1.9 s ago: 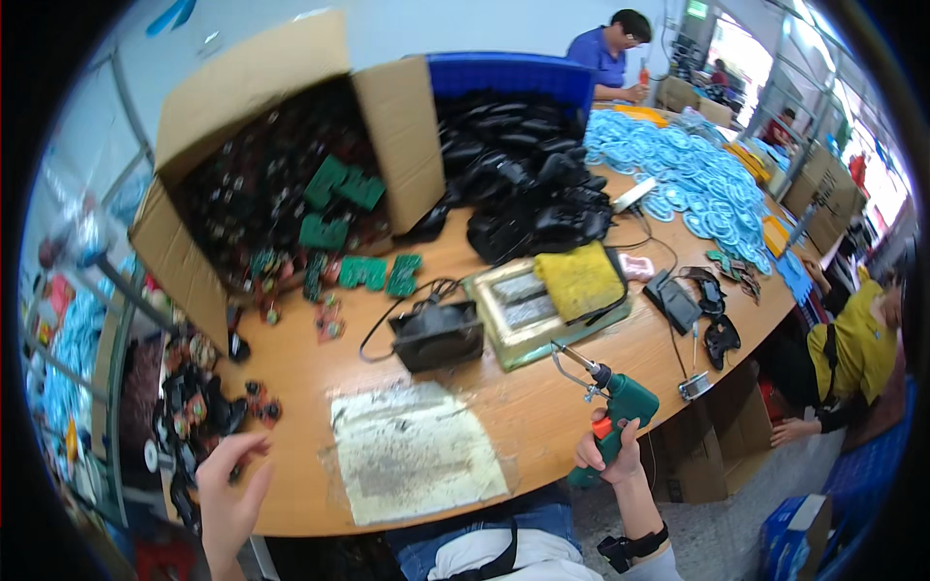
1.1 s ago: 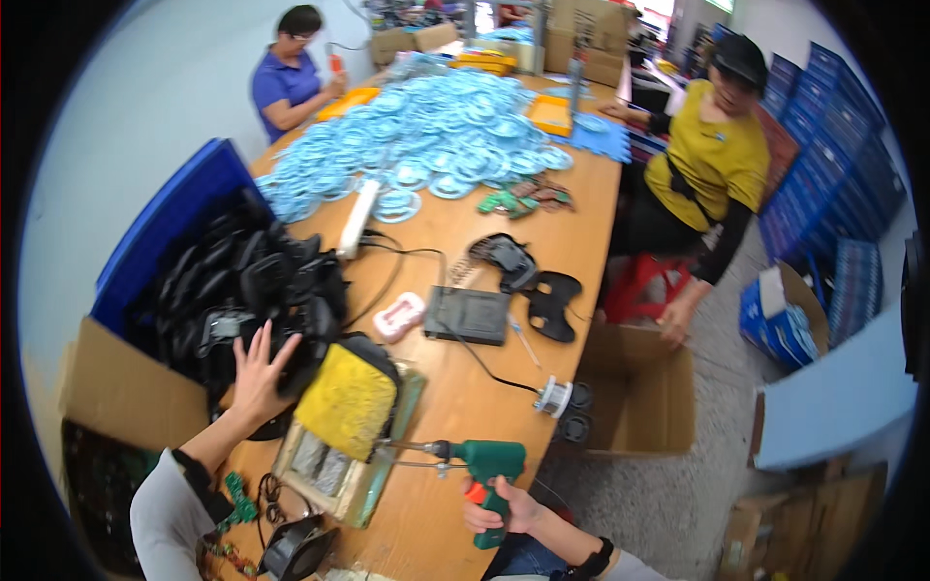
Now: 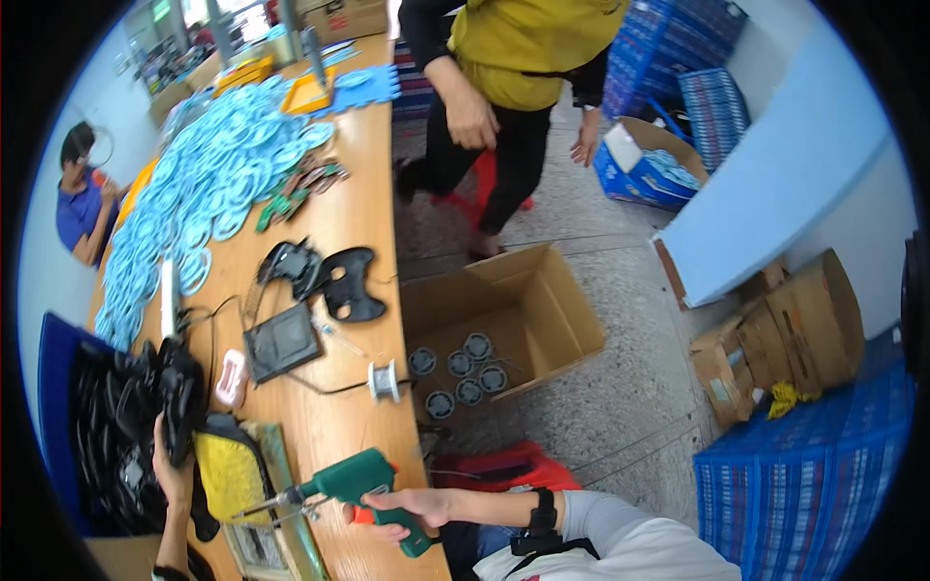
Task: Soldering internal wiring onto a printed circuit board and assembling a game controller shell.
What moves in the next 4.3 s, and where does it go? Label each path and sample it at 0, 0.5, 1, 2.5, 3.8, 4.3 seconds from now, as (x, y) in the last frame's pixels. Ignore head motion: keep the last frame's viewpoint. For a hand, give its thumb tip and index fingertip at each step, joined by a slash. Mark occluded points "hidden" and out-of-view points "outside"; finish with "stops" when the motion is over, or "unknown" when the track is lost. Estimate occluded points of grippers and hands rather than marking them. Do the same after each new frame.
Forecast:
green soldering gun: (360, 482) (345, 478) (353, 477) (362, 454) hidden (348, 480)
right hand: (367, 495)/(347, 519) (356, 490)/(353, 516) (365, 488)/(361, 521) (377, 449)/(354, 470) unknown

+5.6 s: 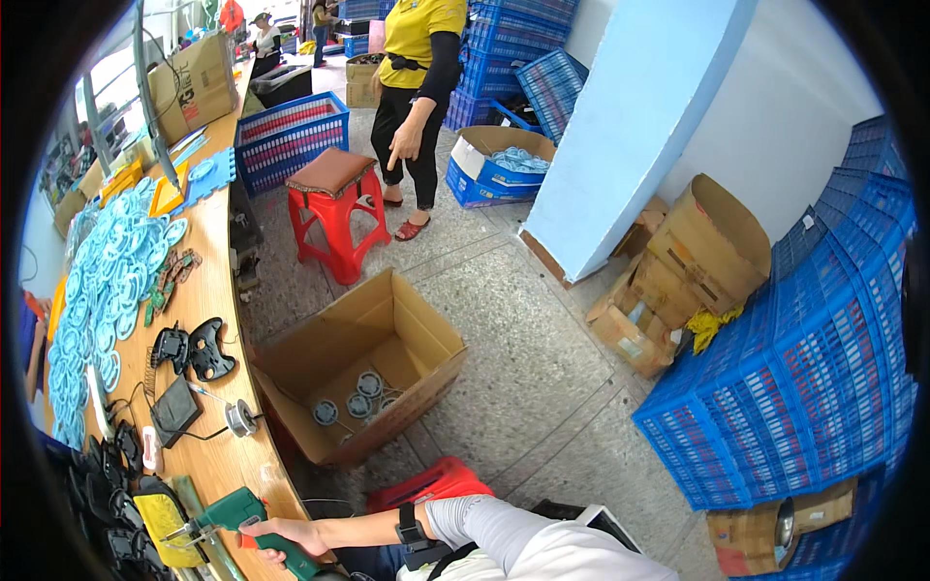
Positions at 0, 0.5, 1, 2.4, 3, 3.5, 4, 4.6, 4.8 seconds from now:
green soldering gun: (238, 513) (237, 510) (241, 504) (253, 510) (242, 501) (247, 502) (247, 505) (252, 504) (245, 484)
left hand: outside outside (571, 399)/(613, 286) outside outside outside outside outside outside
right hand: (241, 525)/(267, 547) (242, 523)/(253, 540) (257, 505)/(262, 519) (249, 516)/(248, 527) (248, 498)/(241, 515) (252, 508)/(248, 528) (246, 512)/(262, 533) (249, 512)/(246, 528) (251, 490)/(243, 509)

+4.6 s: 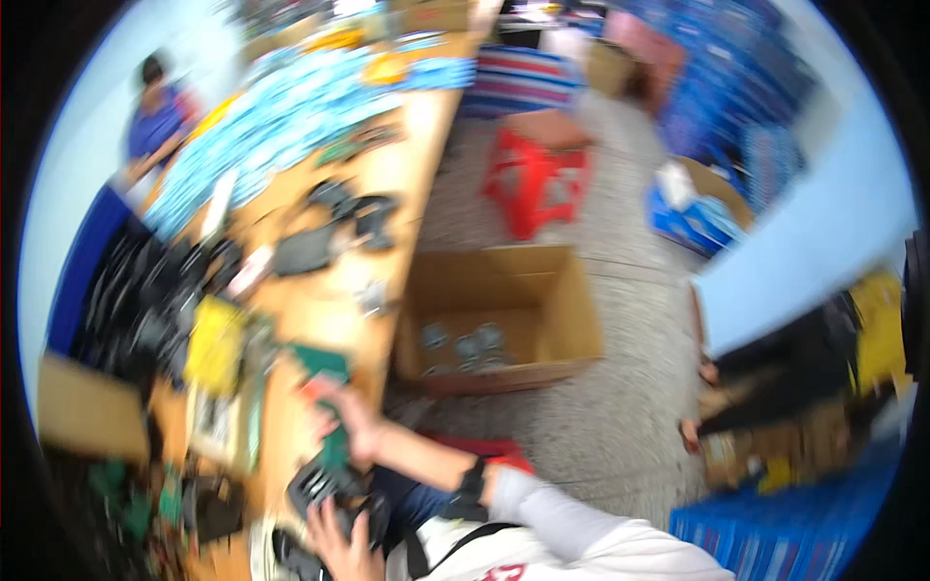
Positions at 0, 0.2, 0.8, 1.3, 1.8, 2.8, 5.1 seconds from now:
green soldering gun: (325, 375) (336, 355) (325, 345) (329, 340) (386, 302) (382, 312) (331, 336)
black controller shell: (357, 525) (355, 526) (277, 519) stops
black controller shell: (325, 484) (325, 484) (325, 484) (303, 472) (303, 401) (332, 413) (312, 449)
left hand: (371, 536)/(366, 513) (369, 552)/(371, 517) (366, 548)/(336, 528) (300, 496)/(279, 477) (333, 384)/(292, 358) (382, 440)/(358, 432) outside
right hand: (317, 380)/(302, 391) (338, 363)/(316, 375) (336, 349)/(312, 364) (343, 350)/(317, 363) (397, 310)/(367, 318) (397, 322)/(366, 332) (351, 339)/(330, 366)

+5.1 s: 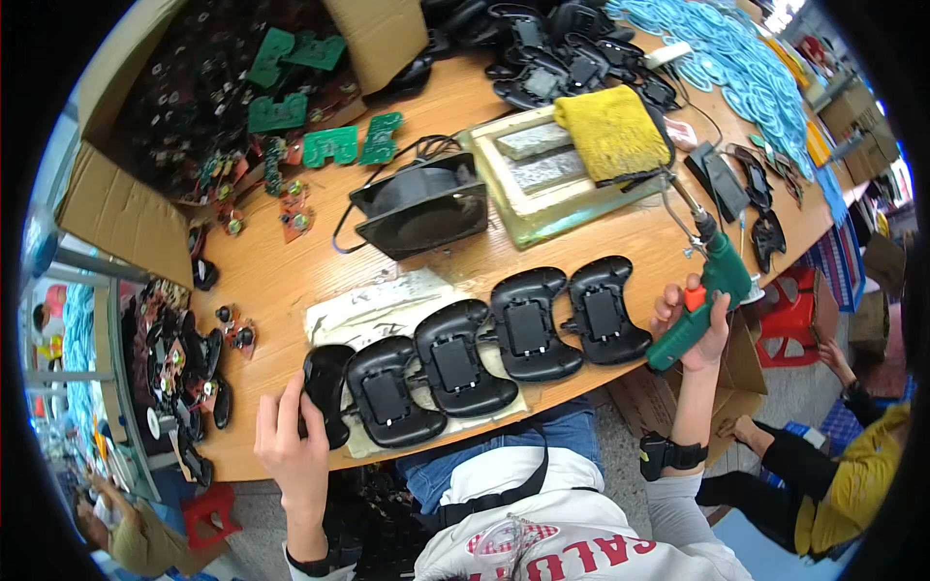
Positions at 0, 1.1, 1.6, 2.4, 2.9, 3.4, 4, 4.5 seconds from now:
green soldering gun: (722, 276) (734, 304) (719, 299) (713, 322) (678, 325) (631, 340) (520, 368) (471, 402)
black controller shell: (327, 392) (324, 419) stops
orange circuit board with wires: (295, 211) (295, 211) (295, 211) (295, 211) (310, 260) (295, 289) (251, 425) (259, 423)
left hand: (297, 399)/(295, 375) (478, 429)/(483, 378) (537, 400)/(578, 357) (297, 256)/(284, 249) (289, 282)/(286, 259) (267, 293)/(267, 285) (226, 415)/(224, 408) (300, 443)/(291, 436)
right hand: (731, 298)/(688, 283) (753, 332)/(698, 320) (739, 323)/(684, 309) (734, 347)/(671, 341) (712, 348)/(637, 354) (673, 367)/(586, 376) (550, 396)/(494, 404) (470, 443)/(459, 422)

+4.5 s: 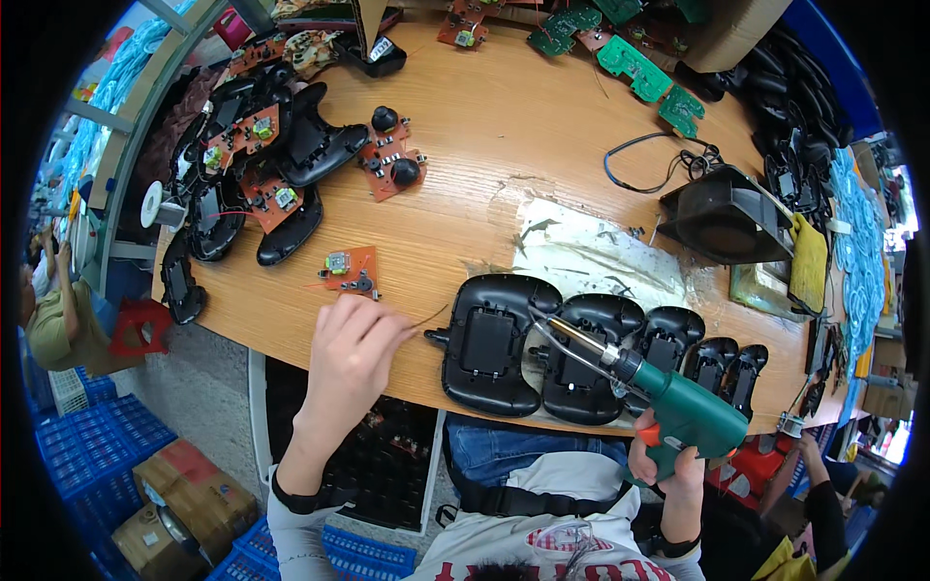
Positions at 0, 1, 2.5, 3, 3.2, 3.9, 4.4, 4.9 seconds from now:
green soldering gun: (692, 415) (657, 485) (636, 511) (631, 511) (630, 511) (681, 498) (666, 476) (669, 461)
orange circuit board with wires: (353, 283) (387, 318) stops
left hand: (400, 342)/(398, 328) (461, 400)/(465, 385) (467, 393)/(472, 380) unknown
right hand: (696, 455)/(634, 420) (642, 514)/(633, 481) (609, 552)/(636, 489) (599, 553)/(628, 483) (602, 555)/(627, 484) (640, 531)/(657, 493) (614, 496)/(647, 451) (649, 491)/(648, 460)

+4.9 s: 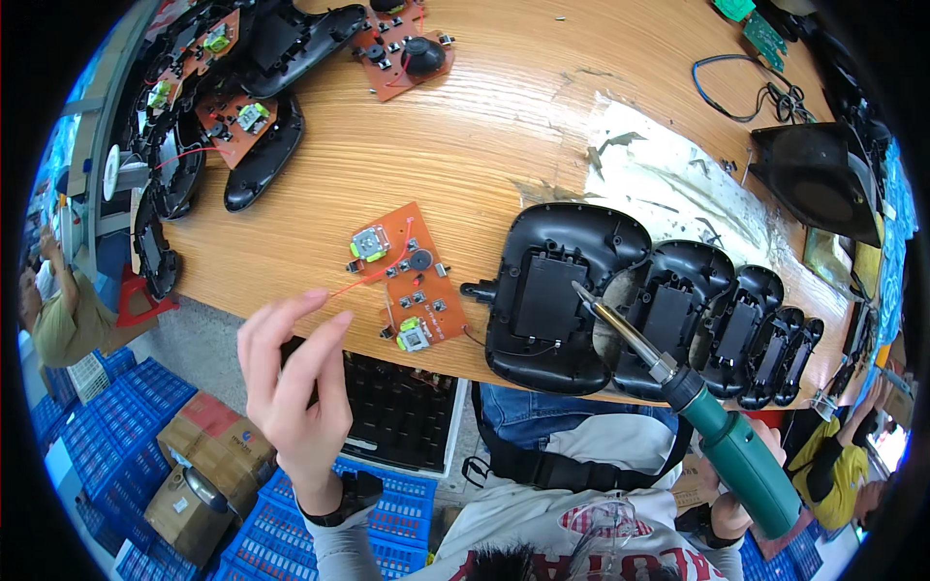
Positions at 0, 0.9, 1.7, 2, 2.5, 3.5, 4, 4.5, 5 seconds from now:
green soldering gun: (740, 459) (737, 445) (709, 455) (697, 453) (695, 466) (710, 480) (718, 477) (746, 457) (746, 461)
orange circuit board with wires: (405, 277) (453, 317) (440, 303) stops
left hand: (328, 338)/(334, 319) (489, 275)/(493, 260) (491, 281)/(500, 264) (488, 280)/(498, 264) (492, 279)/(503, 259) (493, 276)/(502, 260) (493, 275)/(502, 262) (509, 153)/(501, 120) outside
right hand: (721, 501)/(712, 446) (665, 489)/(714, 418) (684, 463)/(697, 418) (675, 458)/(688, 415) (676, 469)/(691, 436) (654, 521)/(709, 433) (660, 521)/(710, 436) (723, 502)/(732, 430) (715, 498)/(737, 427)

